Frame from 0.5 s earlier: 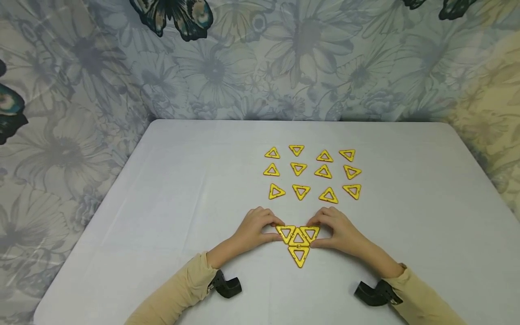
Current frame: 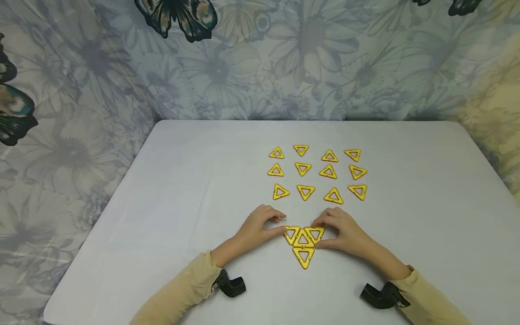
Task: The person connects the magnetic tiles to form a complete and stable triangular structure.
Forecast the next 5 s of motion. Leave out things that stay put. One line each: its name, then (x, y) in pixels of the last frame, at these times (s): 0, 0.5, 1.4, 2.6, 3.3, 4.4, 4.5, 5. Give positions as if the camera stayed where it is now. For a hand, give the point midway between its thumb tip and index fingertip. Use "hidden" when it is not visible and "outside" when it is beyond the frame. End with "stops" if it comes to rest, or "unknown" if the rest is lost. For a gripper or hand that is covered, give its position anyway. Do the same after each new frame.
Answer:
yellow triangular magnetic tile: (280, 192) (280, 192) (281, 193) (284, 204) (286, 209) (289, 218) stops
left hand: (293, 225) (287, 193) (287, 192) (290, 204) (294, 207) (296, 215) stops

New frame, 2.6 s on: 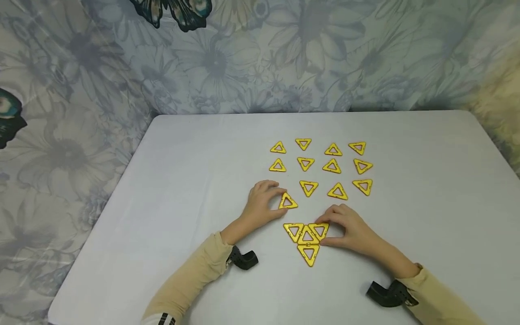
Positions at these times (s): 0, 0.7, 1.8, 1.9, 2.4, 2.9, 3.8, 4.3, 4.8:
yellow triangular magnetic tile: (288, 202) (290, 207) (293, 217) stops
left hand: (294, 201) (297, 205) (300, 214) stops
right hand: (325, 236) (324, 235) (324, 236) (325, 236) (324, 236) (324, 236) (325, 236) (324, 233) (332, 197)

